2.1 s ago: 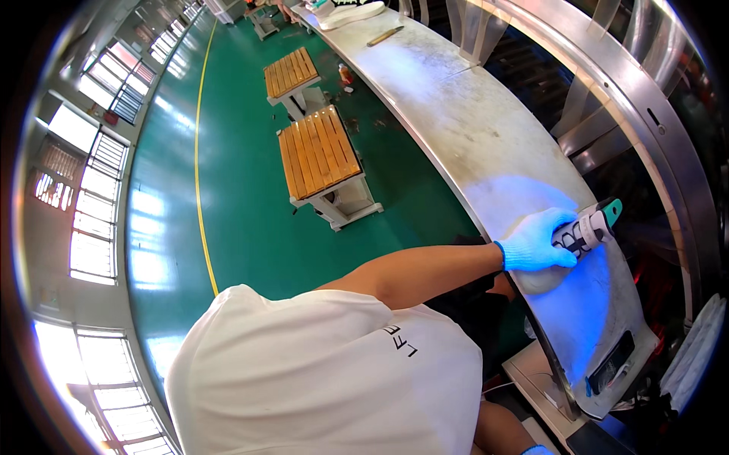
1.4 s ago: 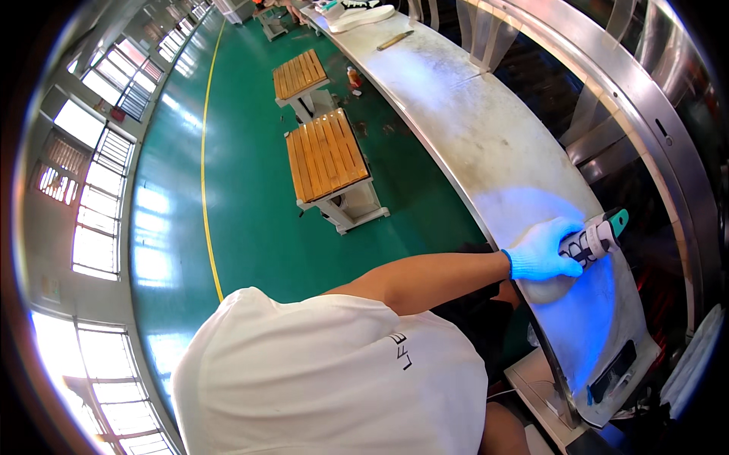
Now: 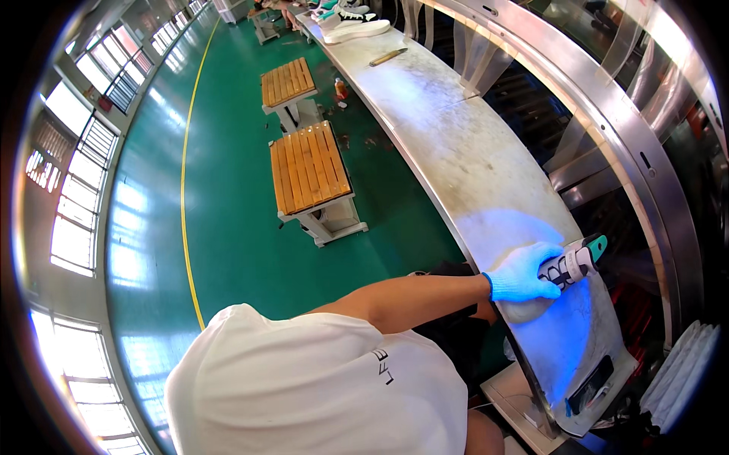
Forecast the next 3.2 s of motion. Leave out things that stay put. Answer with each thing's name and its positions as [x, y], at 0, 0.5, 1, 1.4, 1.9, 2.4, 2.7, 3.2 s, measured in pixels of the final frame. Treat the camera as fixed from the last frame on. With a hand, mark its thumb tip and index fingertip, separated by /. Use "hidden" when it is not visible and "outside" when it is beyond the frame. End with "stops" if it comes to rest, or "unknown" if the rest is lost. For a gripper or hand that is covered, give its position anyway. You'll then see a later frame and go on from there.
white sneaker upper on a green last: [554, 273] [552, 275] [533, 261] [533, 261] [533, 261] [533, 261] [533, 261] [519, 274]
black shoe sole with pink tread: hidden hidden hidden hidden hidden [693, 295] [574, 322] [542, 321]
left hand: [555, 294]/[560, 254] [554, 296]/[558, 254] [619, 301]/[647, 260] unknown
right hand: [588, 362]/[616, 344] [590, 362]/[616, 344] [571, 347]/[592, 340] [569, 349]/[583, 345] [570, 352]/[580, 351] [584, 354]/[596, 355] [562, 332]/[579, 329] [546, 337]/[564, 328]

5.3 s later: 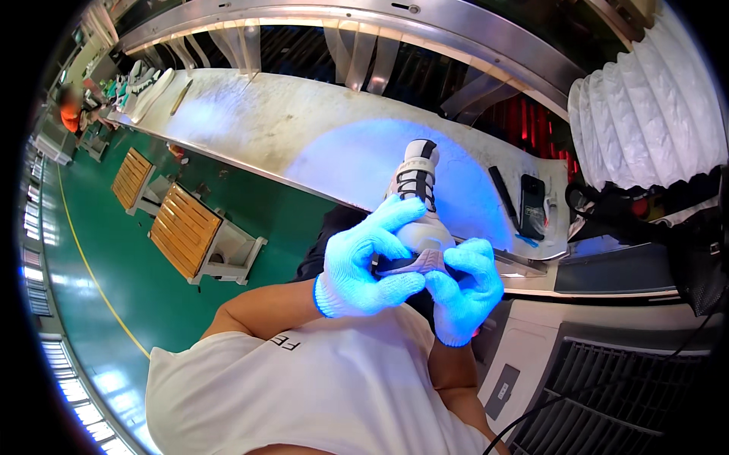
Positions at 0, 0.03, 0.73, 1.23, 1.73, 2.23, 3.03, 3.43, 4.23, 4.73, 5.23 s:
white sneaker upper on a green last: [415, 199] [414, 199] [415, 207] [395, 203] [394, 190] [389, 183] [367, 184] [362, 179] [353, 164] [346, 167] [345, 168]
black shoe sole with pink tread: [416, 264] [415, 265] [420, 266] [411, 278] [406, 259] [395, 231] [381, 226] [377, 222] [370, 188] [357, 183] [333, 190]
left hand: [419, 278]/[402, 258] [418, 278]/[399, 259] [422, 274]/[390, 263] [384, 272]/[407, 239] [395, 270]/[408, 224] [378, 243]/[390, 198] [364, 223]/[374, 182] [356, 217]/[371, 179] [356, 183]/[355, 143] [352, 169]/[354, 132] [354, 178]/[324, 162]
right hand: [419, 273]/[446, 259] [417, 273]/[443, 259] [418, 270]/[441, 264] [387, 271]/[428, 231] [369, 254]/[436, 202] [361, 234]/[416, 190] [349, 229]/[410, 192] [347, 226]/[405, 191] [343, 206]/[389, 164] [332, 197]/[373, 152] [319, 205]/[358, 158]

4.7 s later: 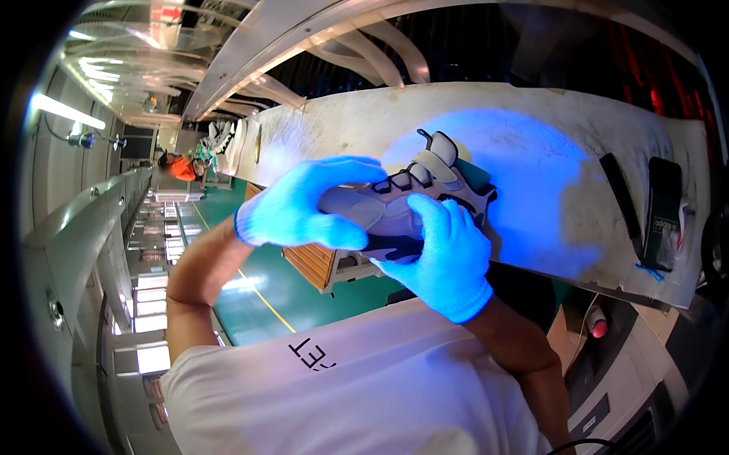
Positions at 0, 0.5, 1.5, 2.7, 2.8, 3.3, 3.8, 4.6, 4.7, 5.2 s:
white sneaker upper on a green last: [412, 193] [411, 198] [398, 217] [400, 217] [401, 217] [399, 225] [395, 231] [415, 226] [421, 229] [443, 234]
black shoe sole with pink tread: [393, 247] [381, 248] [389, 258] [387, 258] [387, 259] [387, 268] [387, 273] [406, 279] [410, 278] [422, 288]
left hand: [366, 251]/[380, 179] [390, 242]/[372, 210] [339, 265]/[348, 213] [342, 280]/[379, 189] [343, 281]/[379, 189] [350, 279]/[379, 195] [359, 277]/[378, 201] [379, 282]/[384, 216] [381, 287]/[387, 220] [393, 304]/[408, 229]
right hand: [380, 256]/[411, 197] [375, 260]/[398, 206] [401, 272]/[419, 233] [395, 270]/[414, 206] [396, 270]/[416, 207] [398, 278]/[400, 226] [409, 277]/[399, 234] [397, 314]/[435, 266] [404, 307]/[435, 269] [413, 303]/[450, 283]

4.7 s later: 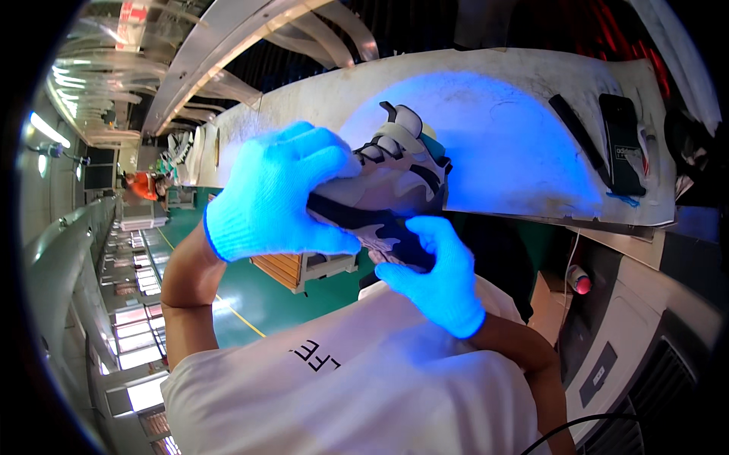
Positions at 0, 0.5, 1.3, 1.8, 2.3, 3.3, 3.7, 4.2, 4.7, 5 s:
white sneaker upper on a green last: [385, 174] [407, 173] [405, 170] [395, 167] [369, 180] [379, 179] [377, 165] [384, 169] [380, 168] [383, 156]
black shoe sole with pink tread: [382, 233] [395, 237] [386, 232] [378, 229] [359, 222] [369, 226] [359, 213] [381, 211] [376, 219] [369, 208]
left hand: [353, 243]/[350, 168] [368, 254]/[372, 170] [366, 253]/[368, 171] [353, 253]/[356, 177] [288, 142]/[317, 165] [358, 224]/[345, 193] [342, 224]/[356, 158] [358, 220]/[365, 162] [379, 210]/[370, 169] [378, 184]/[365, 169]
right hand: [380, 270]/[406, 226] [389, 260]/[423, 231] [383, 260]/[418, 225] [380, 248]/[413, 210] [365, 244]/[380, 196] [365, 240]/[373, 194] [360, 223]/[360, 177] [392, 226]/[386, 170] [382, 222]/[379, 164] [380, 221]/[378, 160]

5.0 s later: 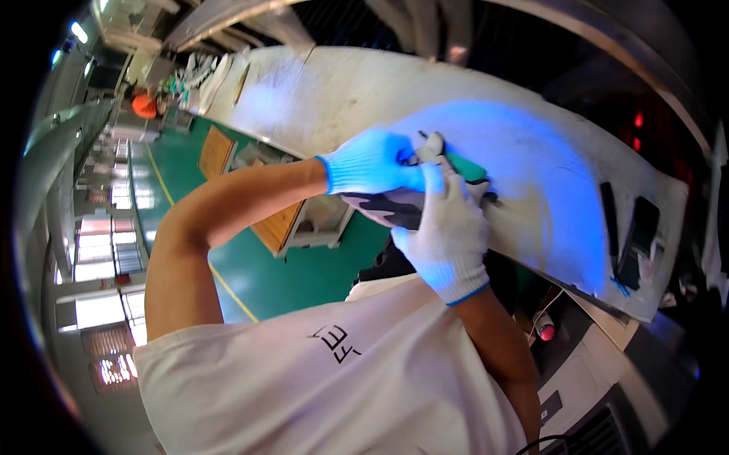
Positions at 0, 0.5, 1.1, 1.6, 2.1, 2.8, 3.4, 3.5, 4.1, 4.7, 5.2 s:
white sneaker upper on a green last: [431, 165] [413, 172] [440, 171] [464, 170] [403, 228] [418, 234] [459, 250] [460, 246] [433, 213] [453, 208] [476, 185]
black shoe sole with pink tread: [399, 212] [390, 202] [465, 220] [494, 215] [381, 285] [375, 241] [452, 354] [452, 351] [431, 322] [434, 299] [427, 214]
left hand: [418, 192]/[404, 168] [341, 206]/[360, 152] [454, 239]/[476, 138] [463, 273]/[447, 238] [403, 312]/[388, 263] [414, 345]/[418, 339] [458, 360]/[457, 335] [455, 362]/[453, 334] [424, 350]/[459, 310] [428, 313]/[422, 280] [504, 278]/[523, 241]
right hand: [404, 228]/[428, 169] [404, 216]/[448, 156] [463, 247]/[499, 204] [483, 268]/[522, 224] [366, 314]/[378, 250] [382, 364]/[423, 311] [434, 377]/[480, 343] [438, 372]/[483, 343] [413, 343]/[465, 292] [415, 311]/[413, 270] [500, 288]/[530, 245]

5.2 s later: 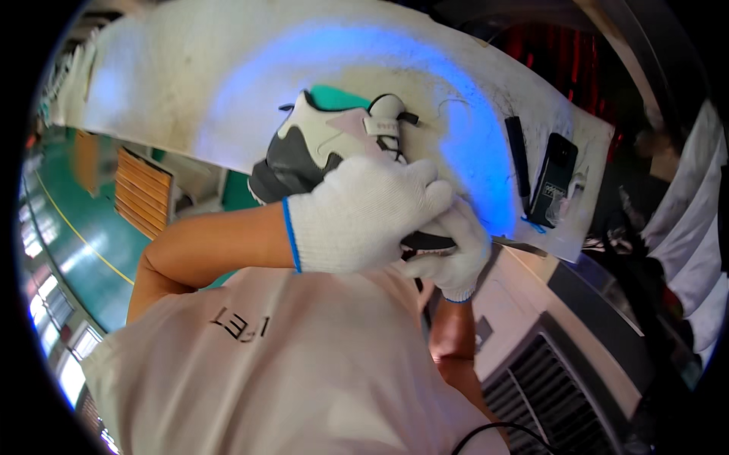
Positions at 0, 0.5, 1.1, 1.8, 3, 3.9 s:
white sneaker upper on a green last: [347, 139] [367, 149] [367, 149] [357, 117] [409, 174] [424, 221]
black shoe sole with pink tread: [290, 188] [358, 210] [368, 211] [371, 217] [489, 218] [491, 245]
left hand: [400, 248]/[418, 206] [329, 218]/[329, 169] [350, 211]/[351, 180] [355, 200]/[371, 164] [362, 236]/[385, 120] [372, 260]/[421, 152]
right hand: [398, 254]/[426, 203] [390, 232]/[424, 180] [400, 225]/[425, 177] [371, 202]/[400, 146] [481, 303]/[562, 114] [473, 332]/[563, 158]

